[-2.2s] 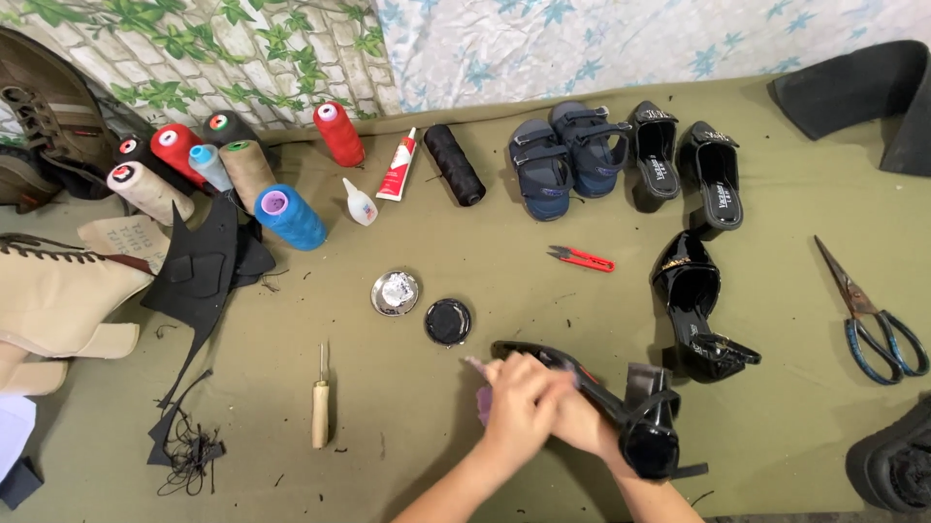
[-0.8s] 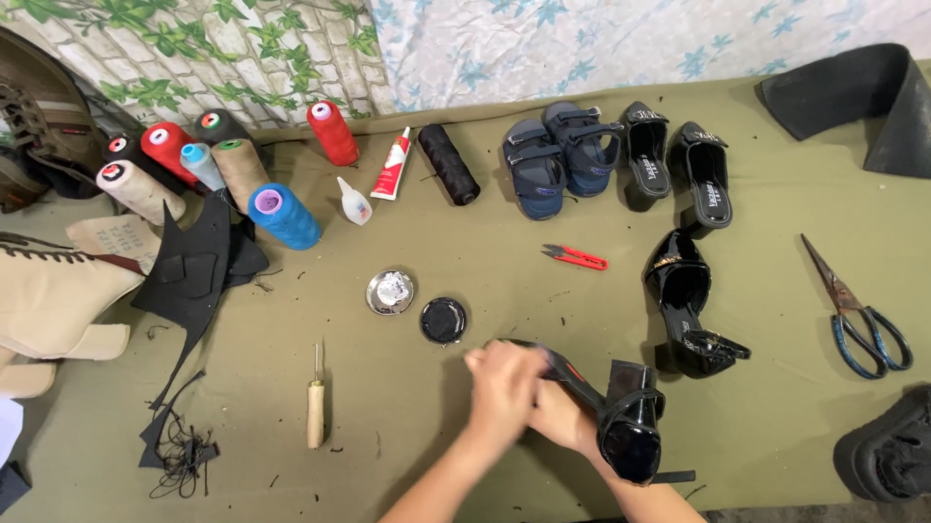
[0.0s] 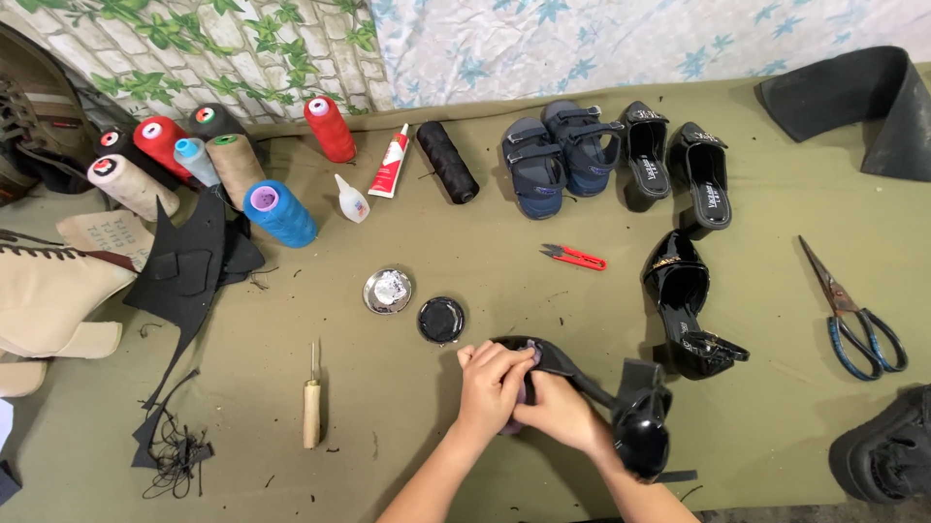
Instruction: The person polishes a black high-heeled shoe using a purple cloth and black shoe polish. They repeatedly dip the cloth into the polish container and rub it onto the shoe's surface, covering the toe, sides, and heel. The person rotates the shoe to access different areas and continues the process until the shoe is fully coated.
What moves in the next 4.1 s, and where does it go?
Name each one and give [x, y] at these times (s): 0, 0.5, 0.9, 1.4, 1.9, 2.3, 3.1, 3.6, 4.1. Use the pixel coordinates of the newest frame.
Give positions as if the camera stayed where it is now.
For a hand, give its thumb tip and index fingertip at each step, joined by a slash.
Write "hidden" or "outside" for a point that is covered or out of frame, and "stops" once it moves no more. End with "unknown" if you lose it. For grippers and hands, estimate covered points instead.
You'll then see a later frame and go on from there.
black patent high-heeled shoe with ankle strap: [596, 395] [578, 381] [588, 380] [585, 375] [583, 374] [587, 371] [592, 372] [587, 372] [583, 376]
purple cloth: [521, 395] [524, 416] [520, 403] [522, 396] [508, 398] [513, 385] [515, 377] [514, 385] [514, 439]
left hand: [525, 359]/[534, 361] [520, 372]/[525, 376] [535, 333]/[533, 341] [536, 321]/[528, 343] [503, 349]/[504, 353] [516, 322]/[512, 328] [510, 314]/[509, 328] [510, 318]/[509, 327] [498, 412]/[500, 420]
right hand: [516, 408]/[530, 400] [557, 343]/[541, 362] [568, 331]/[527, 339] [576, 327]/[538, 346] [576, 323]/[543, 344] [577, 324]/[542, 343] [574, 319]/[535, 341] [573, 320]/[542, 344] [548, 332]/[540, 338]

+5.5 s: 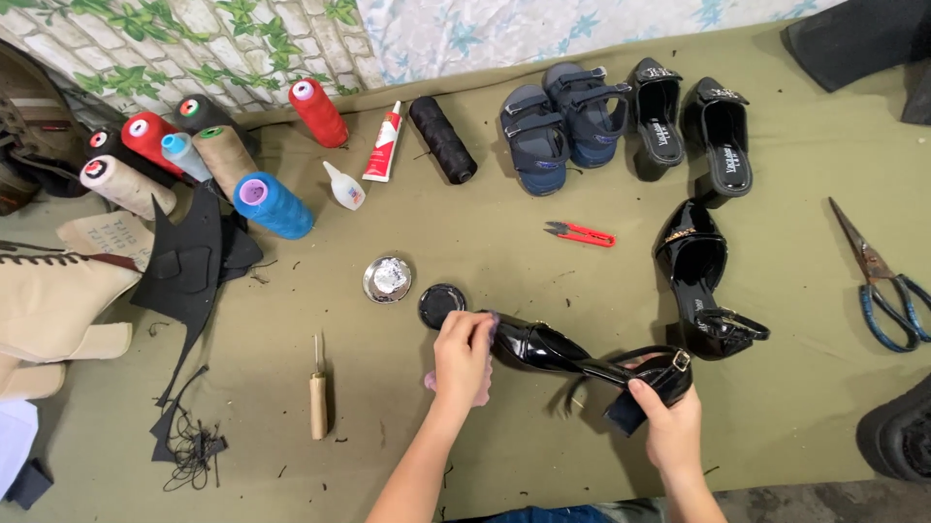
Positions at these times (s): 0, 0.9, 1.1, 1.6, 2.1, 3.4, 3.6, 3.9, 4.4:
black patent high-heeled shoe with ankle strap: [589, 365] [588, 360] [580, 358] [578, 363] [581, 366] [593, 370] [598, 371] [598, 373] [578, 381]
purple cloth: [480, 375] [499, 363] [460, 387] [480, 393] [486, 393] [508, 393] [519, 412] [514, 398] [539, 411]
left hand: [483, 324]/[489, 323] [493, 326]/[500, 326] [519, 336]/[519, 330] [556, 354]/[554, 350] [554, 358]/[559, 349] [513, 305]/[516, 306] [528, 338]/[524, 332] [520, 311]/[519, 304] [538, 365]/[546, 361]
right hand: [631, 381]/[642, 365] [631, 367]/[678, 337] [626, 372]/[669, 342] [618, 378]/[664, 346] [620, 379]/[665, 348] [631, 433]/[656, 367] [635, 436]/[665, 366] [632, 446]/[671, 370] [594, 462]/[618, 387]

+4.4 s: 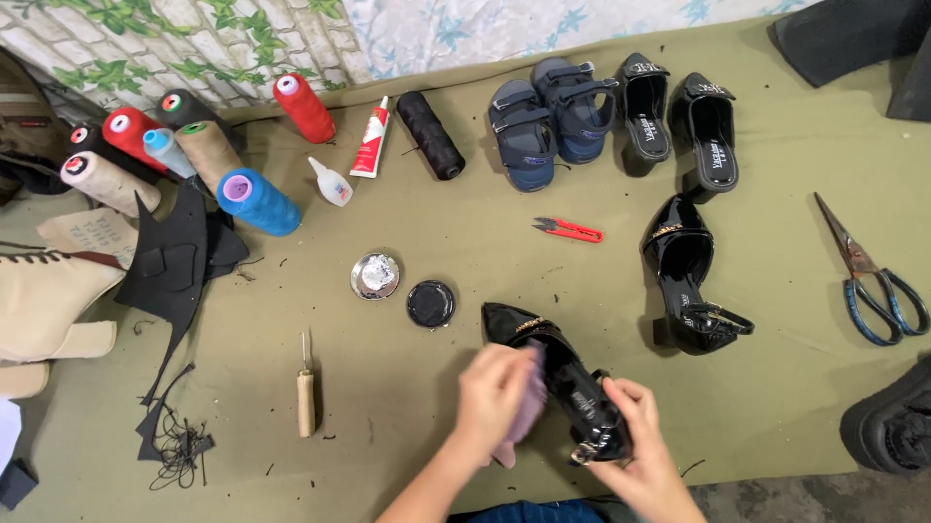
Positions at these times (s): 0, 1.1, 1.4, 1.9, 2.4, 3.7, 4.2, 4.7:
black patent high-heeled shoe with ankle strap: [564, 378] [552, 353] [543, 358] [535, 363] [544, 360] [531, 347] stops
purple cloth: [525, 408] [425, 390] [429, 390] [467, 366] [532, 379] [478, 368] [478, 372] [489, 359]
left hand: [525, 362]/[533, 358] [414, 330]/[421, 311] [420, 333]/[429, 318] [465, 338]/[459, 323] [538, 353]/[537, 345] [541, 358]/[532, 322] [537, 361]/[532, 325] [538, 338]/[537, 344]
right hand: [580, 459]/[604, 383] [536, 439]/[612, 396] [521, 446]/[595, 397] [594, 467]/[575, 408] [555, 292]/[540, 285] [539, 268]/[522, 293] stops

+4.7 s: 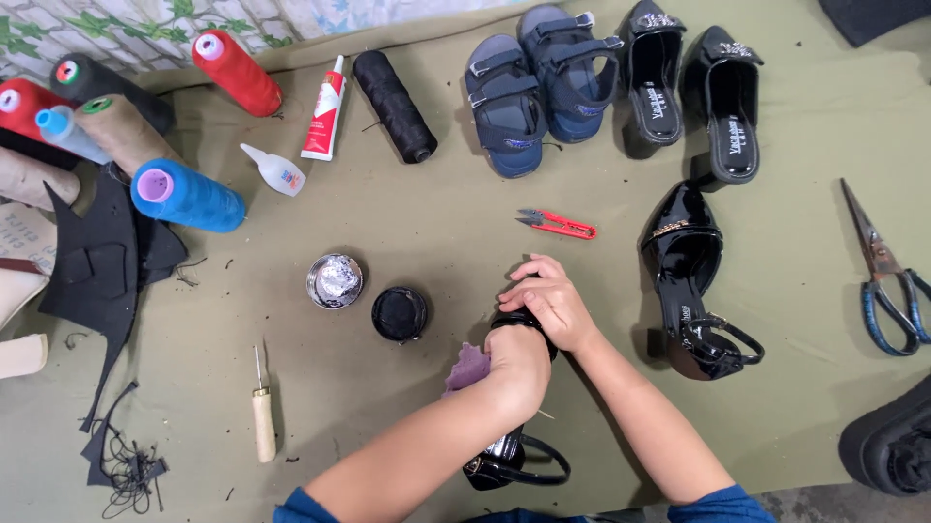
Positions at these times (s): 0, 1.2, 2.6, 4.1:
purple cloth: [468, 369] [460, 365] [447, 409] [389, 427]
left hand: [522, 346]/[521, 351] [540, 361]/[530, 352] [456, 383]/[472, 358] [381, 371]/[389, 350]

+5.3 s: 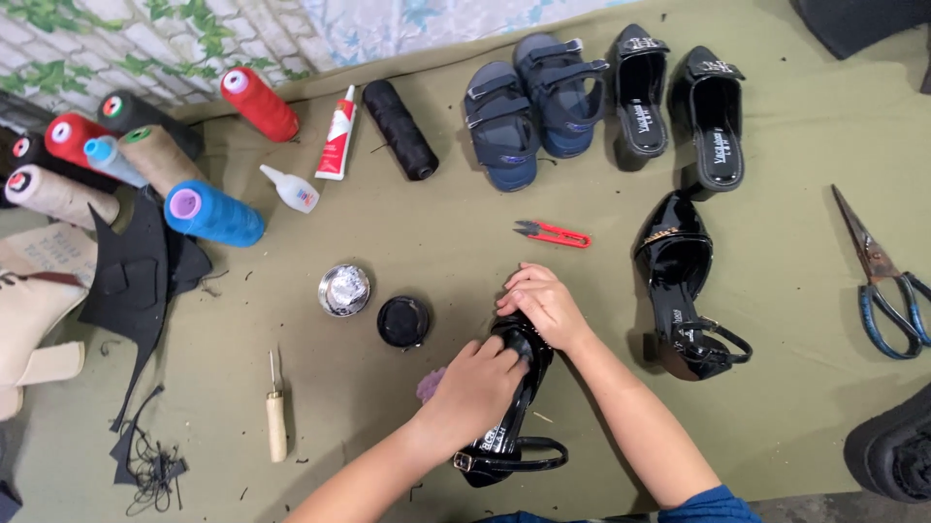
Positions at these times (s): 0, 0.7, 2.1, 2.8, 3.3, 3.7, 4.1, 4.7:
purple cloth: [432, 385] [449, 389] [462, 374] [469, 377] [467, 380] [465, 382] [448, 397] [458, 381]
left hand: [501, 379]/[516, 372] [560, 440]/[515, 356] [559, 389]/[521, 358] [575, 397]/[507, 356] [537, 448]/[512, 363] [573, 404]/[518, 358] [553, 440]/[517, 355] [566, 421]/[524, 363]

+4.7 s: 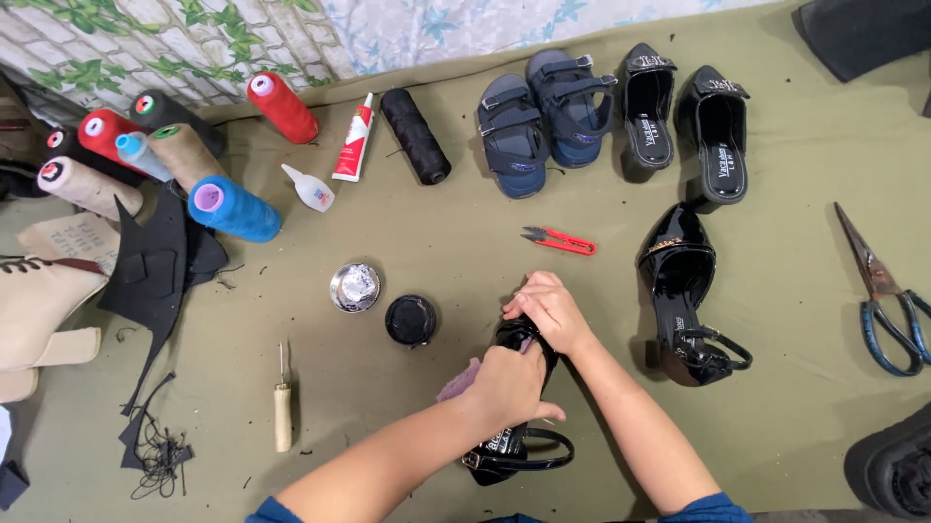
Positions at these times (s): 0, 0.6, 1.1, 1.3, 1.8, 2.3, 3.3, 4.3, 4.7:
left hand: [566, 424]/[527, 366] [573, 394]/[530, 358] [562, 398]/[534, 359] [562, 412]/[537, 353] [567, 383]/[517, 347] [557, 411]/[533, 347] [565, 404]/[531, 360] [562, 409]/[531, 359] [563, 402]/[531, 369]

